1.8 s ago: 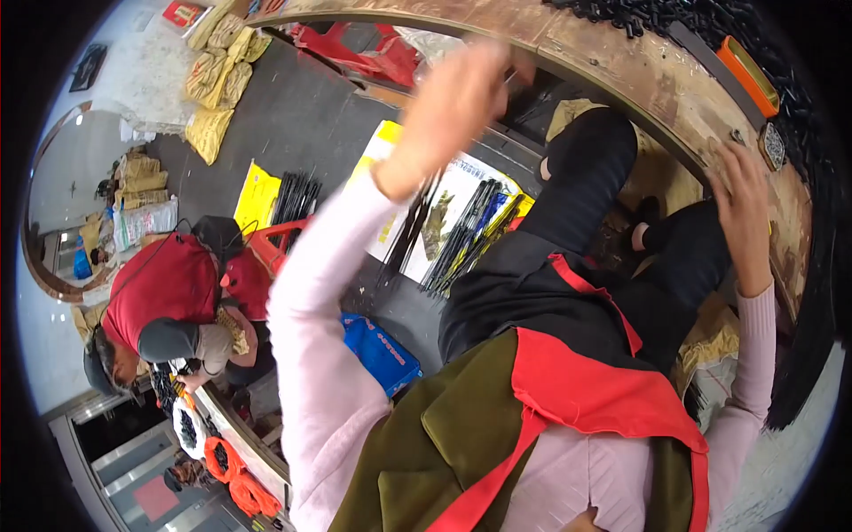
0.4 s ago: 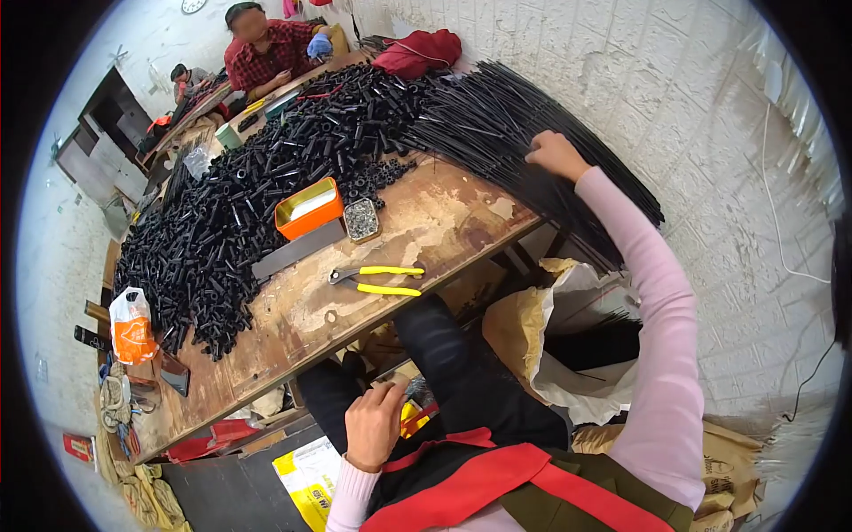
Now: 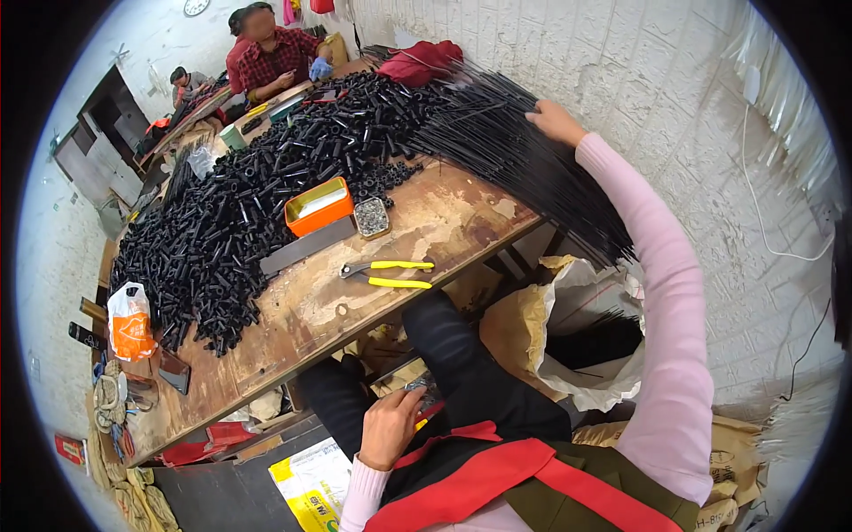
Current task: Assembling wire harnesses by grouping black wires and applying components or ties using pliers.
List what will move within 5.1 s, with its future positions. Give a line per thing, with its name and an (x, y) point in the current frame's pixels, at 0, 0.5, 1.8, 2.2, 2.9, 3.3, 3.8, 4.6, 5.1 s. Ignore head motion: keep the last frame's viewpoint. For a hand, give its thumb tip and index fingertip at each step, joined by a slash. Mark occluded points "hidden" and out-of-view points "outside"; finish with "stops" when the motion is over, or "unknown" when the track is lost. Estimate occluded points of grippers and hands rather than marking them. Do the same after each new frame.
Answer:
bundle of thin black rods: (513, 126) (394, 81) (263, 280) (347, 292) (310, 295) (269, 320) (266, 326) (291, 327) (310, 338)
single thin black rod: hidden hidden hidden (539, 145) (452, 54) hidden hidden hidden hidden
left hand: (420, 405)/(421, 392) (383, 377)/(392, 367) (276, 306)/(286, 296) (355, 320)/(373, 315) (324, 302)/(339, 294) (286, 341)/(301, 339) (266, 348)/(300, 328) (306, 338)/(327, 322) (295, 339)/(330, 318)
right hand: (528, 114)/(536, 116) (377, 56)/(380, 81) (285, 243)/(303, 275) (527, 153)/(530, 151) (460, 90)/(463, 82) (250, 192)/(278, 208) (202, 230)/(195, 253) (237, 175)/(211, 249) (262, 256)/(250, 273)

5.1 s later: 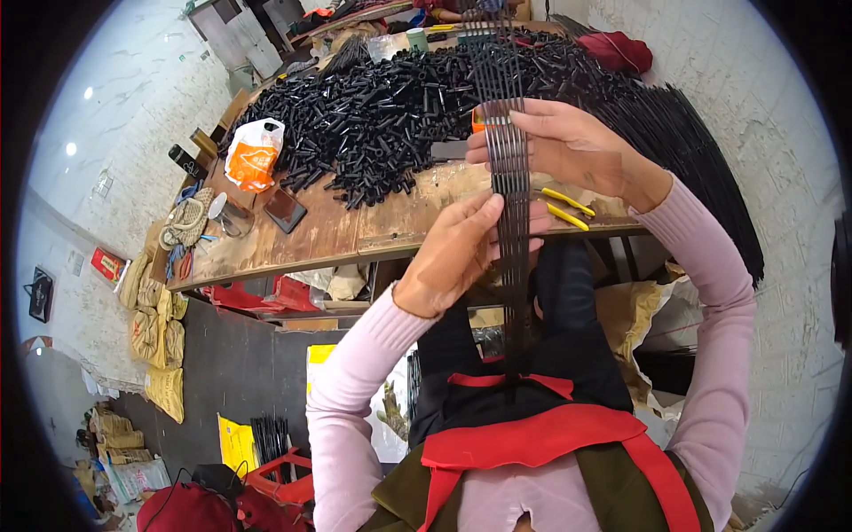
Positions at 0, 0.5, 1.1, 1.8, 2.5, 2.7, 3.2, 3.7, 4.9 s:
bundle of thin black rods: (511, 199) (508, 192) (488, 199) (489, 207) (488, 183) (490, 176) (490, 175) (481, 186) (479, 194)
left hand: (498, 194)/(528, 196) (463, 187)/(503, 184) (478, 205)/(483, 192) (480, 194)/(482, 177) (484, 201)/(488, 182) (489, 200)/(491, 183) (494, 197)/(494, 173) (482, 166)/(486, 151) (478, 166)/(483, 152)
right hand: (515, 111)/(481, 123) (502, 216)/(489, 208) (479, 233)/(472, 220) (492, 164)/(507, 181) (507, 150)/(503, 141) (502, 121)/(499, 118) (506, 112)/(505, 112) (521, 154)/(497, 136) (538, 163)/(523, 137)

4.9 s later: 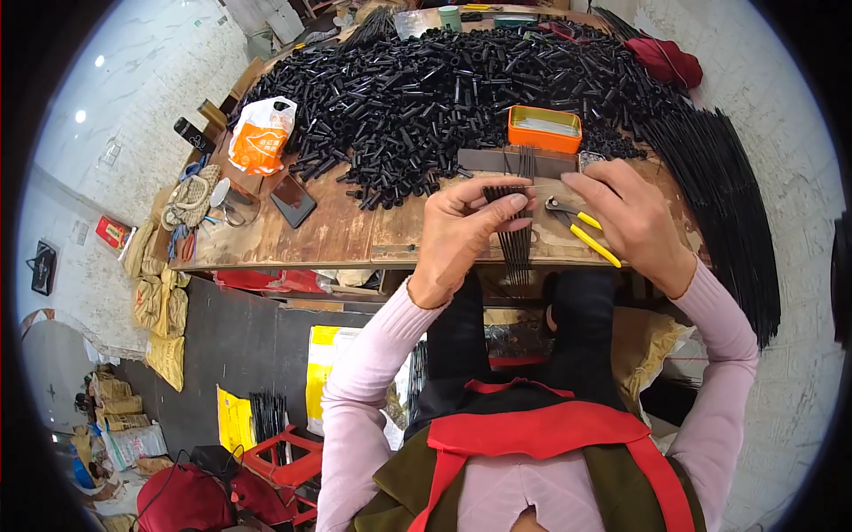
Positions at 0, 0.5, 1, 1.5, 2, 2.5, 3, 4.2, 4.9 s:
thin silver wire pin: (549, 184) (540, 196) (537, 192) (530, 194) (510, 231) (549, 303) (552, 296) (537, 312) (517, 322)
left hand: (517, 200)/(525, 182) (520, 206)/(532, 187) (523, 205)/(534, 183) (526, 210)/(535, 188) (524, 279)/(537, 218) (517, 268)/(536, 219) (517, 280)/(532, 212) (512, 261)/(542, 230) (501, 258)/(538, 229)
right hand: (586, 207)/(576, 178) (578, 211)/(569, 190) (577, 212)/(562, 187) (577, 210)/(562, 182) (573, 194)/(566, 175) (535, 145)/(526, 143) (546, 145)/(546, 144) (542, 145)/(540, 139) (549, 163)/(536, 154)

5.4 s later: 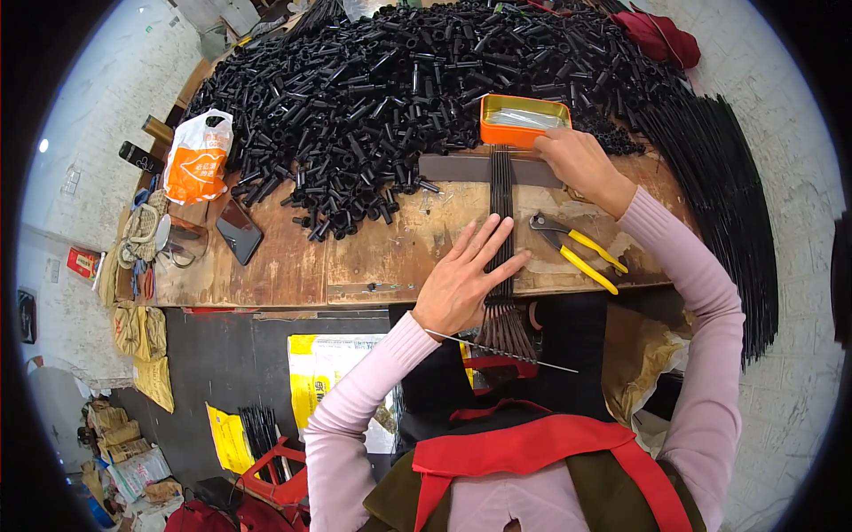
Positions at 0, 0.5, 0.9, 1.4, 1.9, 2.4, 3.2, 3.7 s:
bundle of thin black rods: (501, 273) (501, 271) (501, 270) (498, 271) (499, 290) (495, 296) stops
thin silver wire pin: (502, 351) (500, 361) (498, 368) (491, 344) (491, 418) (466, 440) (472, 438) (476, 437)
right hand: (542, 155)/(545, 149) (525, 144)/(519, 136) (530, 119)/(527, 116) (527, 118)/(525, 112) (542, 139)/(529, 127) (548, 163)/(534, 152) (532, 156)/(529, 151) (539, 155)/(535, 150)

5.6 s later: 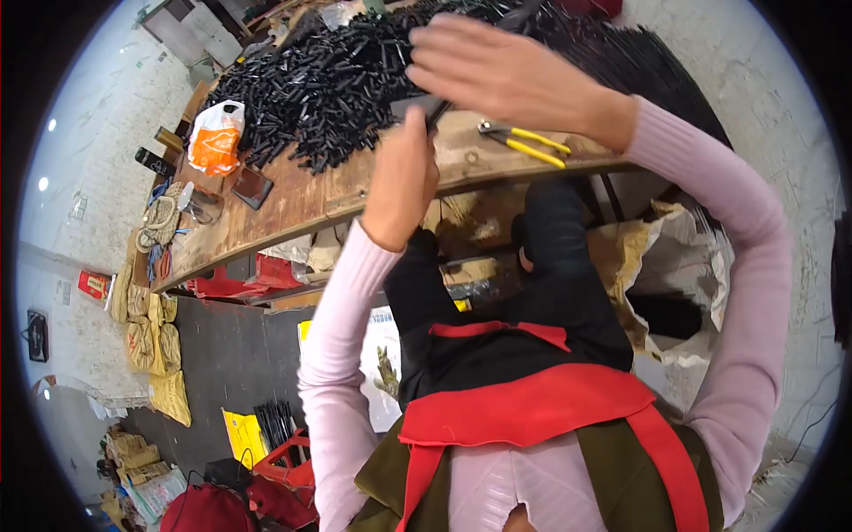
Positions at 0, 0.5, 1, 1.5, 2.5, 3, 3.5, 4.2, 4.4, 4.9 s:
bundle of thin black rods: (439, 104) (491, 179) (478, 211) (481, 194) (479, 191) (472, 198) (504, 313) (501, 328) stops
black plastic tube piece: hidden hidden hidden hidden (373, 106) (441, 119) (434, 164) (423, 235) (429, 229) (437, 225)
black plastic tube piece: hidden hidden hidden hidden hidden hidden (362, 192) (400, 251) (408, 248) (407, 246)
left hand: (425, 136)/(420, 135) (508, 214)/(511, 192) (477, 287)/(477, 273) (386, 95)/(384, 96) (384, 114)/(378, 105) (459, 128)/(456, 122) (388, 172)/(395, 177) (417, 234)/(424, 232) (425, 228)/(434, 227) (429, 227)/(437, 219)
right hand: (450, 88)/(433, 65) (488, 97)/(478, 123) (479, 216)/(469, 230) (474, 204)/(468, 202) (474, 201)/(468, 199) (484, 192)/(463, 203) (474, 259)/(470, 259) (472, 267)/(468, 266) stops

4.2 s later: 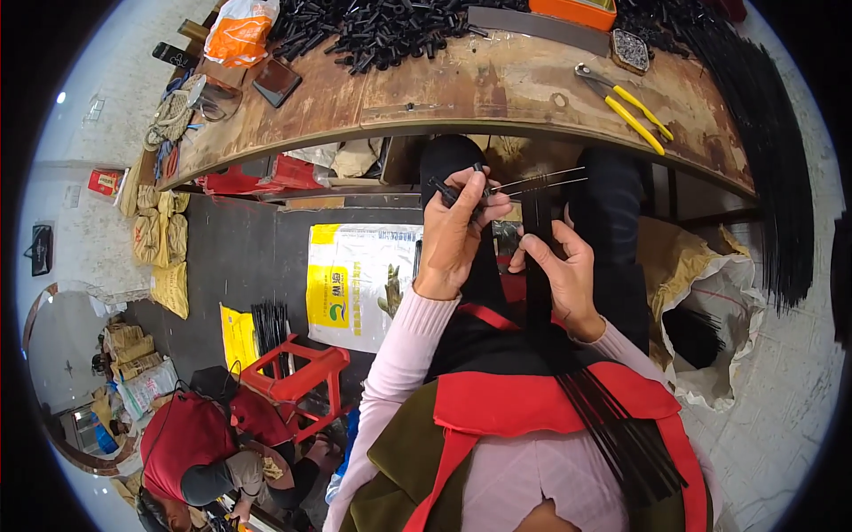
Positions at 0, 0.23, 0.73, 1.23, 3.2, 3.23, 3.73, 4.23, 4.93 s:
thin silver wire pin: (537, 178) (540, 182) (539, 179) (537, 178) (532, 175) (533, 174) (514, 181) stops
thin silver wire pin: (541, 188) (542, 192) (542, 188) (540, 189) (536, 184) (537, 183) (527, 188) (519, 189) (519, 193)
black plastic tube piece: (478, 180) (489, 176) (499, 174) (496, 171) (508, 182) (507, 181) (497, 180) (498, 181) (502, 184)
black plastic tube piece: (445, 192) (456, 192) (456, 190) (455, 189) (451, 204) (454, 207) (453, 200) (454, 203) (469, 212)
left hand: (471, 177)/(479, 175) (484, 174)/(495, 174) (490, 175)/(501, 166) (494, 176)/(494, 160) (499, 192)/(502, 174) (500, 195)/(503, 175) (494, 195)/(494, 171) (493, 195)/(498, 173) (494, 194)/(522, 190)
right hand: (528, 238)/(522, 233) (525, 243)/(521, 235) (526, 240)/(519, 233) (525, 241)/(519, 234) (522, 236)/(517, 229) (522, 237)/(517, 228) (521, 221)/(514, 213) stops

